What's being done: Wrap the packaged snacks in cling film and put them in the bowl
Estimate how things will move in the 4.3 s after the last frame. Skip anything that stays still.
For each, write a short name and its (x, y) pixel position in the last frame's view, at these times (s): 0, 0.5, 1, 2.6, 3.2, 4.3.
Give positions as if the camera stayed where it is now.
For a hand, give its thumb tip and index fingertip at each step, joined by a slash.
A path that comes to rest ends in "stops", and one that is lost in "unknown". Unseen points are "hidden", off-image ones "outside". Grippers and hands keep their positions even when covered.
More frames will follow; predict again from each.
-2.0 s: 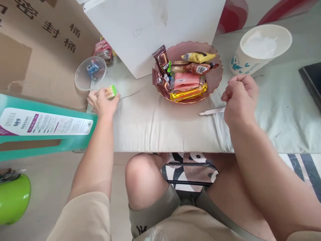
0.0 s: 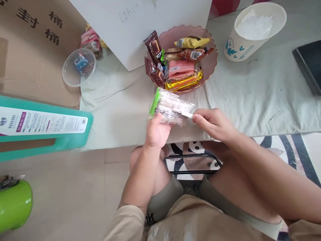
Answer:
cracker packet with green ends: (170, 107) (167, 115) (183, 127) (183, 118) stops
sheet of cling film: (172, 108) (169, 116) (184, 129) (186, 118) (184, 118) (190, 105)
white utility knife: (190, 115) (208, 109) (224, 102) stops
left hand: (161, 110)/(169, 98) (160, 114)/(155, 106) (180, 131)/(177, 121) (162, 119)/(163, 109) (155, 103)/(155, 107) (151, 94)/(148, 97)
right hand: (191, 116)/(199, 125) (207, 114)/(211, 114) (200, 122)/(198, 113) unknown

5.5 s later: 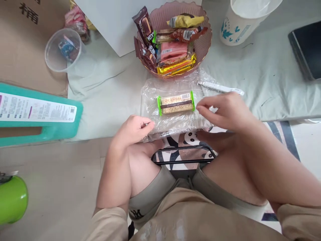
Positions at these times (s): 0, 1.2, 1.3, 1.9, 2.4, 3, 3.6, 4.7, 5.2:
cracker packet with green ends: (176, 103) (197, 94) (199, 86) (177, 53) (174, 58) (176, 55) stops
sheet of cling film: (177, 107) (174, 106) (175, 107) (180, 107) (179, 109) (173, 113) (179, 115) (177, 105) (184, 109)
left hand: (154, 125)/(148, 134) (150, 85)/(161, 86) (150, 85)/(161, 86) (156, 86)/(164, 88) (154, 85)/(163, 90) (150, 94)/(151, 95) (148, 88)/(139, 80) (144, 88)/(143, 89) (146, 102)/(140, 102)
right hand: (195, 107)/(197, 112) (191, 103)/(186, 82) (192, 99)/(189, 74) (185, 48)/(175, 40) (181, 57)/(171, 58) (191, 94)/(188, 94) (201, 92)/(203, 84) (203, 86)/(209, 81) (219, 81)/(228, 85)

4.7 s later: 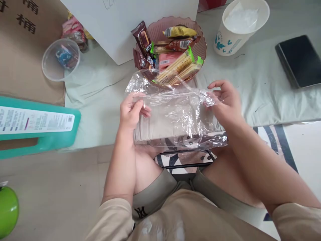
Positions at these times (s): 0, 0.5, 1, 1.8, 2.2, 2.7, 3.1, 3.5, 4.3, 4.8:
sheet of cling film: (177, 112) (184, 117) (180, 111) (179, 131) (183, 102) (173, 117) (175, 119) (172, 118) (176, 114) (175, 110)
left hand: (144, 97)/(144, 97) (147, 111)/(141, 111) (147, 106)/(146, 100) (162, 124)/(162, 115) (143, 98)/(155, 93) (166, 107)/(163, 106) (154, 108)/(155, 110) (157, 106)/(155, 98) (157, 109)/(157, 107) (163, 112)/(156, 103)
right hand: (201, 95)/(207, 90) (216, 91)/(224, 95) (224, 91)/(222, 89) (174, 114)/(173, 107) (175, 110)/(181, 110) (180, 111)/(181, 109) (197, 95)/(194, 103) (183, 112)/(187, 94) (190, 105)/(192, 106) (188, 112)/(191, 97)

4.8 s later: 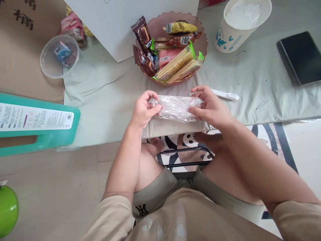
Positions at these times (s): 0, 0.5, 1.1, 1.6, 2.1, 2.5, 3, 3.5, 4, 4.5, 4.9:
sheet of cling film: (176, 108) (178, 111) (188, 113) (198, 90) (237, 49) outside (250, 12) (249, 13) stops
left hand: (163, 109)/(156, 101) (172, 111)/(177, 101) (179, 102)/(179, 108) (206, 100)/(191, 93) (243, 58)/(228, 52) outside (231, 23)/(235, 28) unknown
right hand: (188, 109)/(191, 95) (179, 119)/(180, 118) (196, 102)/(194, 108) (210, 94)/(208, 82) (252, 49)/(246, 49) (270, 32)/(254, 44) (264, 31)/(256, 39) (264, 33)/(257, 42) (240, 44)/(238, 56) (201, 75)/(203, 65) (198, 78)/(202, 67)

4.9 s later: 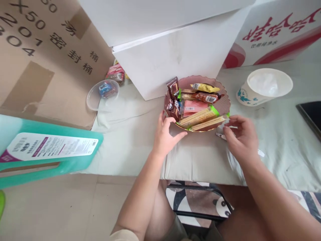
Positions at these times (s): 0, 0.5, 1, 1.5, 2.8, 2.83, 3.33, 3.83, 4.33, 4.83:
pink scalloped bowl of snacks: (198, 104) (209, 103) (218, 103) (284, 73) outside outside outside outside stops
paper cup with plastic film inside: (264, 87) (264, 87) (278, 84) outside outside outside outside hidden hidden hidden
clear plastic tub: (104, 96) (104, 96) (104, 96) (104, 96) (104, 96) (104, 96) (104, 96) (104, 96) (104, 96) (112, 106)
left hand: (183, 131)/(175, 123) (195, 130)/(185, 123) (204, 127)/(192, 121) (265, 99)/(249, 88) unknown
right hand: (223, 127)/(227, 118) (261, 130)/(271, 119) (274, 102)/(279, 98) outside outside outside outside (301, 88)/(288, 90) (154, 121)/(147, 121) (128, 109)/(127, 114)

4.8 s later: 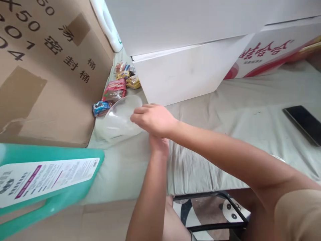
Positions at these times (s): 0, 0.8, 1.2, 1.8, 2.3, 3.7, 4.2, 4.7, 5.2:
clear plastic tub: (123, 117) (237, 105) stops
empty paper bowl with blue print: outside outside outside hidden hidden outside (270, 97) (257, 99) (257, 99)
left hand: (161, 121)/(167, 121) (218, 123)/(215, 128) (229, 130)/(224, 131) (200, 126)/(193, 133) (178, 132)/(180, 131) outside (261, 113)/(274, 109) (265, 126)/(263, 120) (176, 130)/(175, 131)
right hand: (144, 120)/(141, 125) (252, 134)/(240, 124) (264, 132)/(262, 122) (235, 140)/(237, 146) (211, 138)/(211, 144) outside/(318, 128) (314, 120)/(308, 124) (296, 118)/(295, 122) (232, 153)/(233, 157)

